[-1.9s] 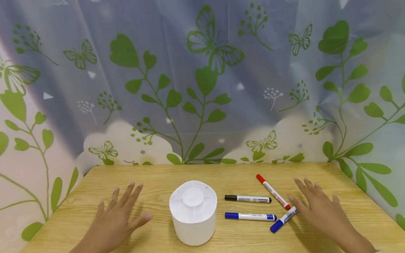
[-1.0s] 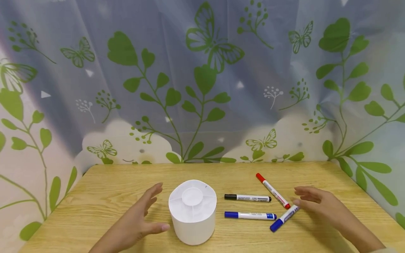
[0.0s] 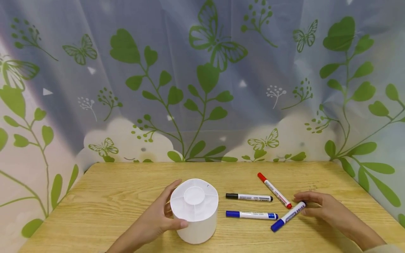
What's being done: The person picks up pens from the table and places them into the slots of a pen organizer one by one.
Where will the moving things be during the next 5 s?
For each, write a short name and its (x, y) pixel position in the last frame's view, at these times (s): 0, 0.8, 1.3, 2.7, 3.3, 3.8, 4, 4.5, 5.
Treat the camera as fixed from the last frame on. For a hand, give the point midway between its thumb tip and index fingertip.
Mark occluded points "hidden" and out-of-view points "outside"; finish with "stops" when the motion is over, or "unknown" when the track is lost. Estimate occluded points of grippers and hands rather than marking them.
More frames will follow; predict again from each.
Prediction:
blue-capped marker: (288, 216) (289, 219) (288, 217) (286, 209) (278, 200) (269, 196) (263, 193) (243, 187) (229, 186)
right hand: (292, 200) (294, 207) (296, 210) (288, 192) (281, 181) (273, 174) (268, 170) (248, 164) (236, 163)

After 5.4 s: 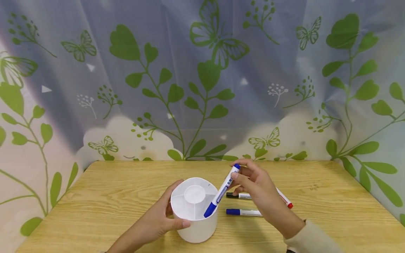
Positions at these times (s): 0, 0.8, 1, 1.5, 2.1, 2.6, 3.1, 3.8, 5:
blue-capped marker: (222, 190) (215, 198) (214, 200) (214, 202) (213, 203) (196, 215) stops
left hand: (189, 195) (190, 196) (190, 195) (190, 195) (190, 196) (188, 195) (185, 196) stops
right hand: (228, 168) (219, 180) (217, 181) (214, 187) (213, 189) (229, 185) (250, 189) (260, 199) (262, 207)

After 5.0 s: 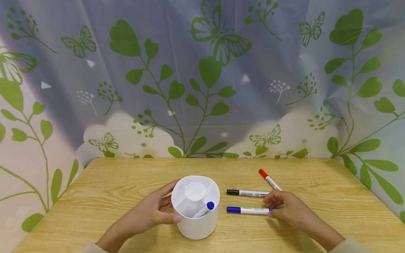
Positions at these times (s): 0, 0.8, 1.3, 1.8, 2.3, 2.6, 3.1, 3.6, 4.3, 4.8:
blue-capped marker with blue end band: (251, 211) (252, 212) (251, 210) (251, 206) (252, 203) (253, 202) (254, 202) (256, 198) (254, 193) (249, 183)
right hand: (263, 204) (261, 211) (260, 207) (258, 201) (257, 195) (257, 193) (258, 190) (260, 185) (258, 172) (254, 162)

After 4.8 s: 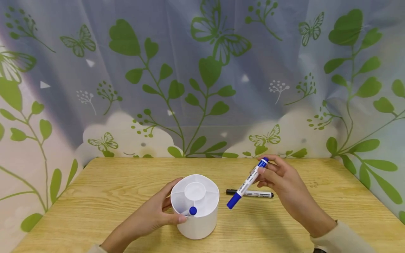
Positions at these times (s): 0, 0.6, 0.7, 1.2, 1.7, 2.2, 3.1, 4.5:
blue-capped marker with blue end band: (248, 183) (235, 177) (233, 178) (221, 187) (216, 191) (215, 195) (214, 199) (210, 205)
right hand: (254, 161) (244, 157) (242, 157) (226, 166) (218, 170) (216, 177) (216, 186) (248, 179)

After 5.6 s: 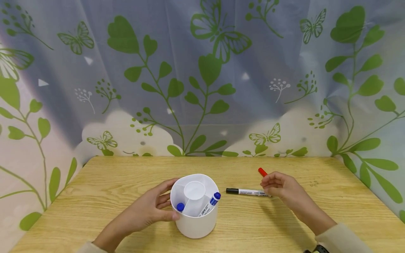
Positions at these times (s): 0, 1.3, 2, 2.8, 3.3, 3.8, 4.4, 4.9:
black-capped marker: (249, 192) (247, 193) (245, 193) (246, 187) (246, 190) (246, 183) (244, 181) (241, 176)
right hand: (259, 184) (257, 194) (253, 193) (252, 180) (252, 171) (253, 164) (252, 160) (251, 157)

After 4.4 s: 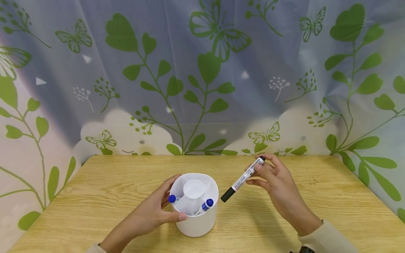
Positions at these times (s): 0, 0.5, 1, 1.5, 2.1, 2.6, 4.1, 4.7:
black-capped marker: (244, 179) (240, 174) (233, 177) (225, 182) (219, 186) (216, 188) (214, 193) (214, 194)
right hand: (251, 158) (250, 156) (244, 156) (232, 159) (224, 165) (219, 168) (215, 174) (230, 173)

